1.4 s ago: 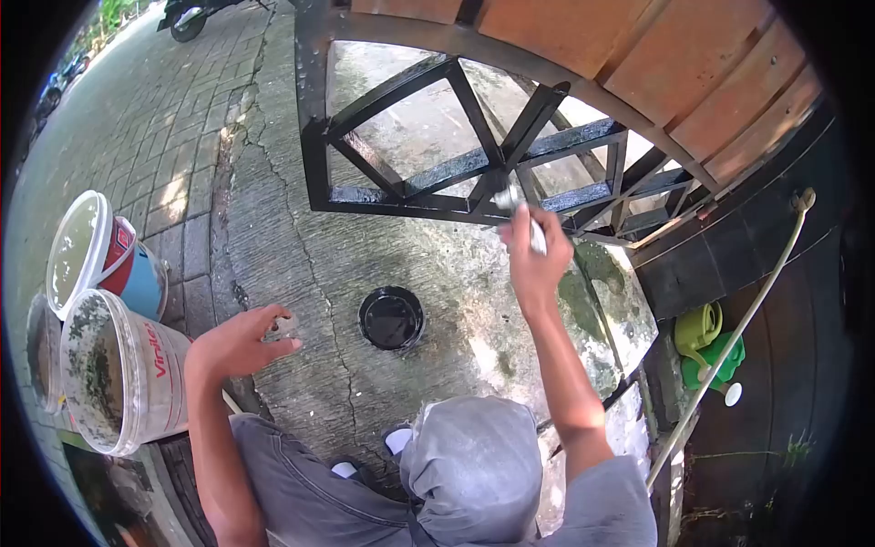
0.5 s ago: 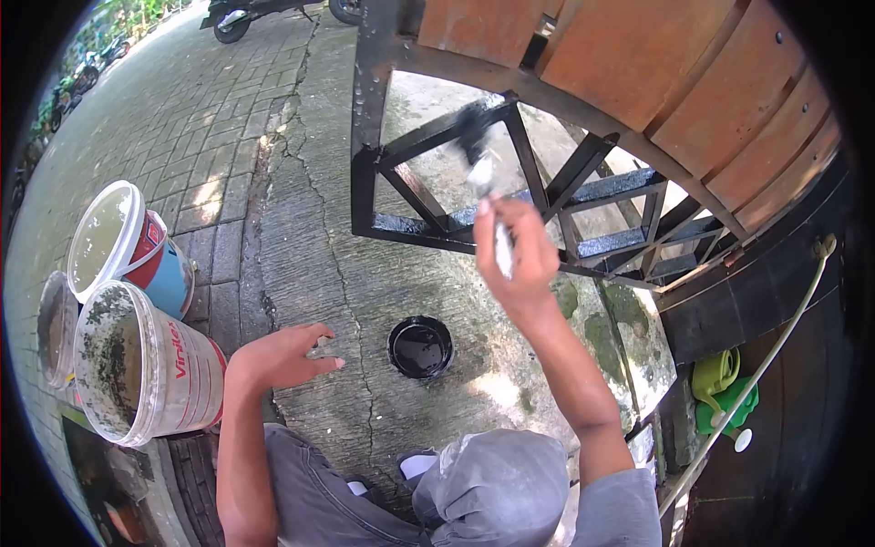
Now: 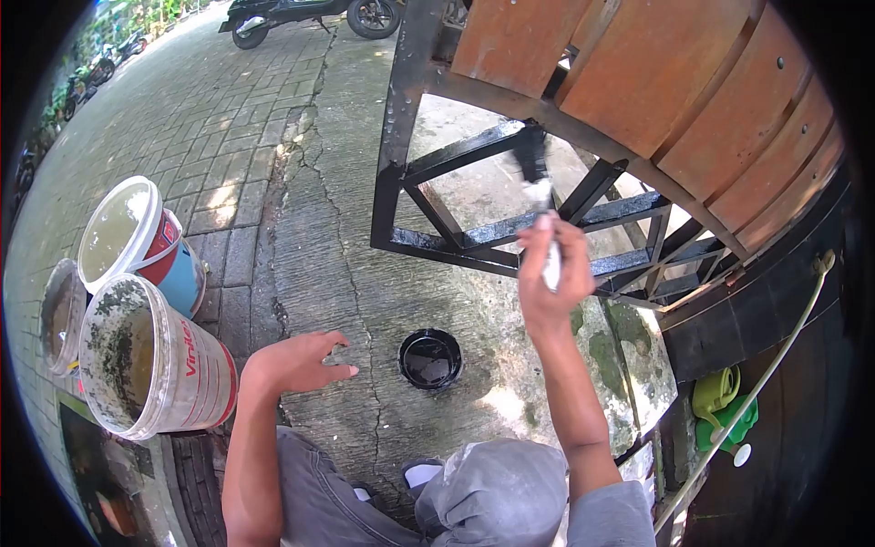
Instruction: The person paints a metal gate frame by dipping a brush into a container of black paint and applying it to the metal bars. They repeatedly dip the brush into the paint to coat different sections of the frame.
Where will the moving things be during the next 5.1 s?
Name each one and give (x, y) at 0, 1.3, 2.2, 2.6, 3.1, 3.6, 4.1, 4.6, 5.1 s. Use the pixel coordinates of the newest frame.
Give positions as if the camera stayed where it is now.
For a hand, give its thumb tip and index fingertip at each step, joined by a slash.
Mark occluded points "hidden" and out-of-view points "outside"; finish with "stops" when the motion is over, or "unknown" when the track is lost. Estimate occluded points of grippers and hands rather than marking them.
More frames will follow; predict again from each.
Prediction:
white-handled paintbrush: (541, 205) (427, 170) (394, 212) (393, 247) (393, 239) (436, 307) (438, 355) (453, 367) (448, 368)
left hand: (356, 374)/(343, 346) (356, 371)/(341, 343) (358, 377)/(345, 346) (357, 374)/(344, 345) (353, 371)/(341, 343) (353, 372)/(341, 345) (368, 361)/(355, 336) (384, 364)/(374, 348) (395, 362)/(395, 366)
right hand: (527, 229)/(539, 224) (421, 186)/(437, 180) (393, 218)/(403, 221) (394, 245)/(401, 245) (393, 248)/(397, 242) (437, 304)/(442, 310) (438, 353)/(444, 353) (451, 363)/(458, 363) (446, 364)/(454, 366)

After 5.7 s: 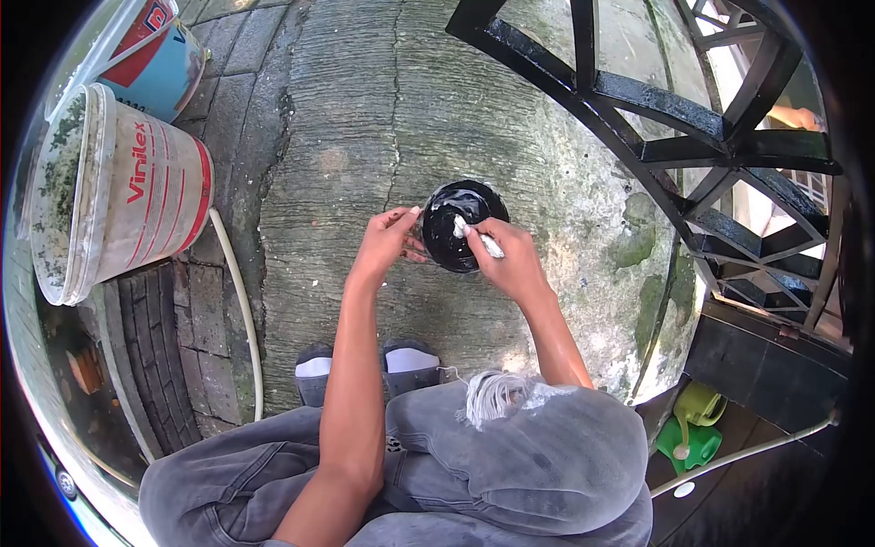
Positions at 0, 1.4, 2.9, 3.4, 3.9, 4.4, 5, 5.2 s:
white-handled paintbrush: (469, 231) (460, 221) (484, 225) (465, 250) (461, 230) (480, 227) (504, 223) (494, 220)
left hand: (417, 210)/(425, 217) (415, 221)/(424, 217) (416, 215)/(420, 227) (417, 215)/(423, 224) (416, 217)/(423, 220) (425, 218)/(430, 213) (441, 208)/(435, 199) (438, 205)/(434, 201)
right hand: (470, 234)/(476, 232) (460, 220)/(468, 224) (486, 223)/(492, 231) (467, 240)/(475, 251) (459, 229)/(465, 231) (481, 227)/(487, 230) (507, 218)/(513, 227) (494, 217)/(500, 225)

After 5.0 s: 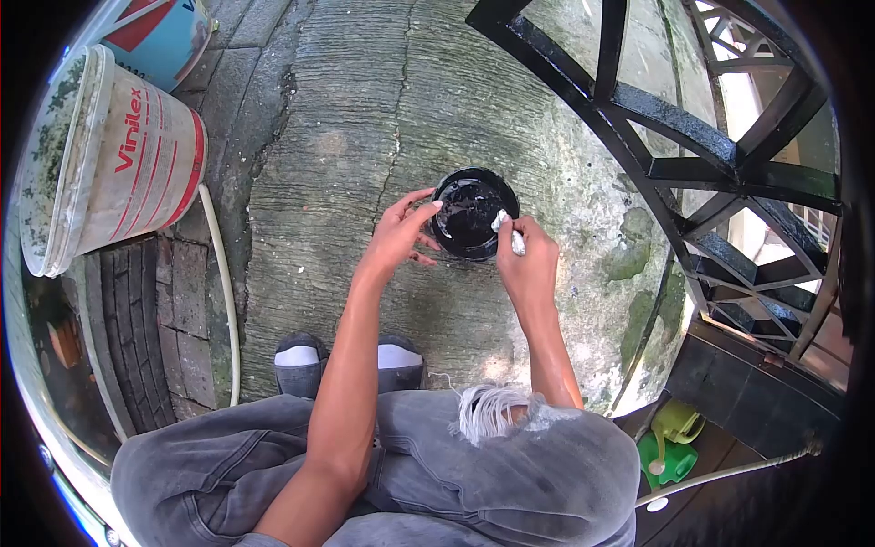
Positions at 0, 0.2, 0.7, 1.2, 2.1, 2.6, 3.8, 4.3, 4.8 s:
white-handled paintbrush: (503, 226) (493, 222) (492, 229) (504, 223) (527, 229) (627, 244) (534, 215) (522, 224) (516, 226)
left hand: (440, 204)/(433, 194) (437, 200)/(432, 196) (421, 182)/(433, 196) (422, 184)/(431, 197) (422, 183)/(430, 196) (408, 190)/(410, 196) (391, 187)/(395, 192) stops
right hand: (507, 220)/(512, 231) (493, 218)/(499, 227) (493, 220)/(503, 235) (507, 217)/(520, 218) (536, 230)/(546, 217) (680, 249)/(675, 232) (554, 202)/(558, 211) (540, 207)/(548, 217) (529, 206)/(538, 216)

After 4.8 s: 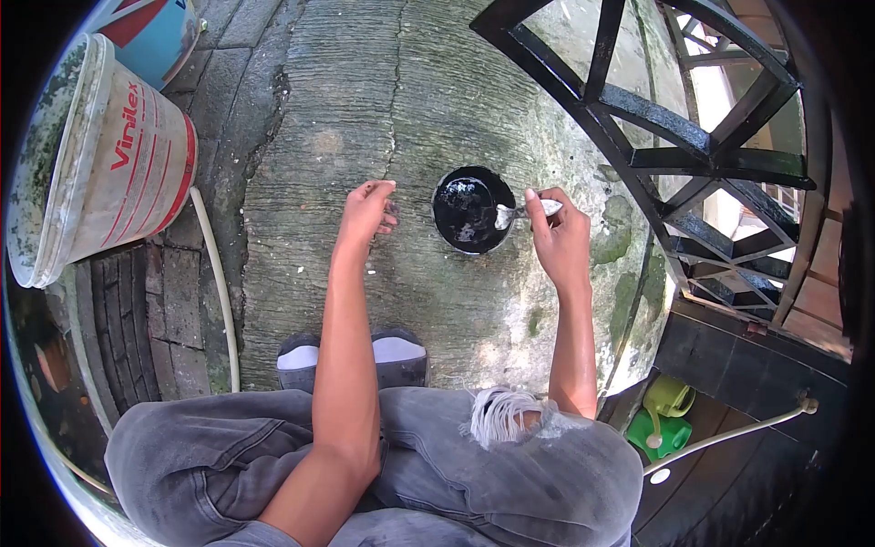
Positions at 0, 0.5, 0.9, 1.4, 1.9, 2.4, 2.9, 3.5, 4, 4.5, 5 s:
white-handled paintbrush: (517, 213) (518, 213) (515, 216) (534, 227) (538, 231) (522, 240) (518, 242) (549, 248) (620, 253) hidden hidden
left hand: (392, 182)/(394, 189) (391, 183)/(393, 188) (387, 184)/(390, 185) (374, 178)/(375, 180) (386, 177)/(381, 181) (399, 179)/(388, 180) (401, 186)/(392, 186) (396, 175)/(397, 178) (406, 90)/(397, 86) unknown
right hand: (529, 195)/(536, 204) (529, 195)/(535, 204) (526, 199)/(530, 205) (540, 212)/(543, 214) (539, 227)/(540, 226) (527, 233)/(530, 231) (532, 235)/(535, 235) (581, 245)/(569, 246) (659, 244)/(645, 249) unknown

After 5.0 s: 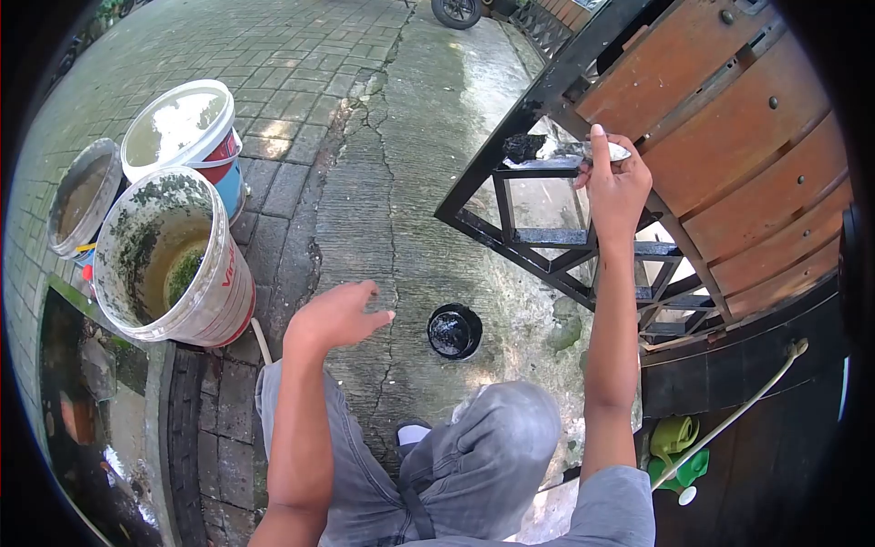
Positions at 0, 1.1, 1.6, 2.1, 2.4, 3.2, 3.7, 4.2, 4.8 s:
white-handled paintbrush: (565, 149) (585, 110) (617, 68) (653, 27) (673, 4) hidden hidden hidden hidden
left hand: (391, 316)/(370, 293) (389, 324)/(369, 300) (392, 327)/(372, 299) (396, 328)/(375, 298) (401, 327)/(382, 300) (421, 328)/(402, 299) (432, 322)/(411, 300) (437, 318)/(417, 296) (448, 319)/(426, 296)
right hand: (595, 129)/(589, 140) (606, 97)/(606, 105) (639, 55)/(638, 63) (681, 15)/(674, 29) outside/(693, 6) unknown

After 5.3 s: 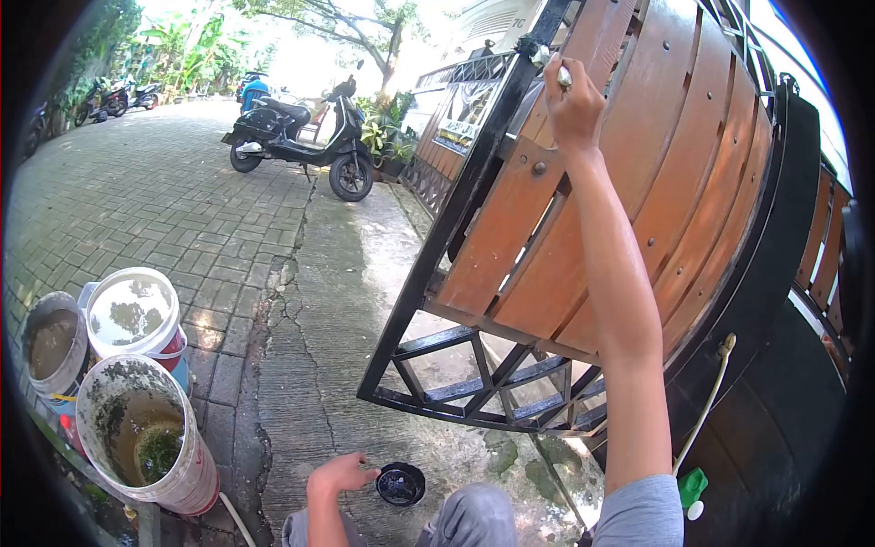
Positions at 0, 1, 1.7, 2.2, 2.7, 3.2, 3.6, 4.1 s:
white-handled paintbrush: (550, 63) (524, 139) (487, 196) (461, 250) (432, 304) (413, 348) (401, 370) (390, 389)
left hand: (381, 474)/(360, 461) (376, 476)/(355, 463) (372, 479)/(350, 466) (369, 480)/(346, 465) (362, 480)/(340, 466) (340, 480)/(321, 467) (340, 476)/(320, 465) (337, 472)/(318, 464)
right hand: (552, 59)/(560, 67) (528, 133)/(533, 139) (489, 195)/(494, 199) (463, 252)/(469, 253) (436, 307)/(441, 308) (416, 354)/(420, 354) (405, 377)/(408, 376) (394, 396)/(398, 394)

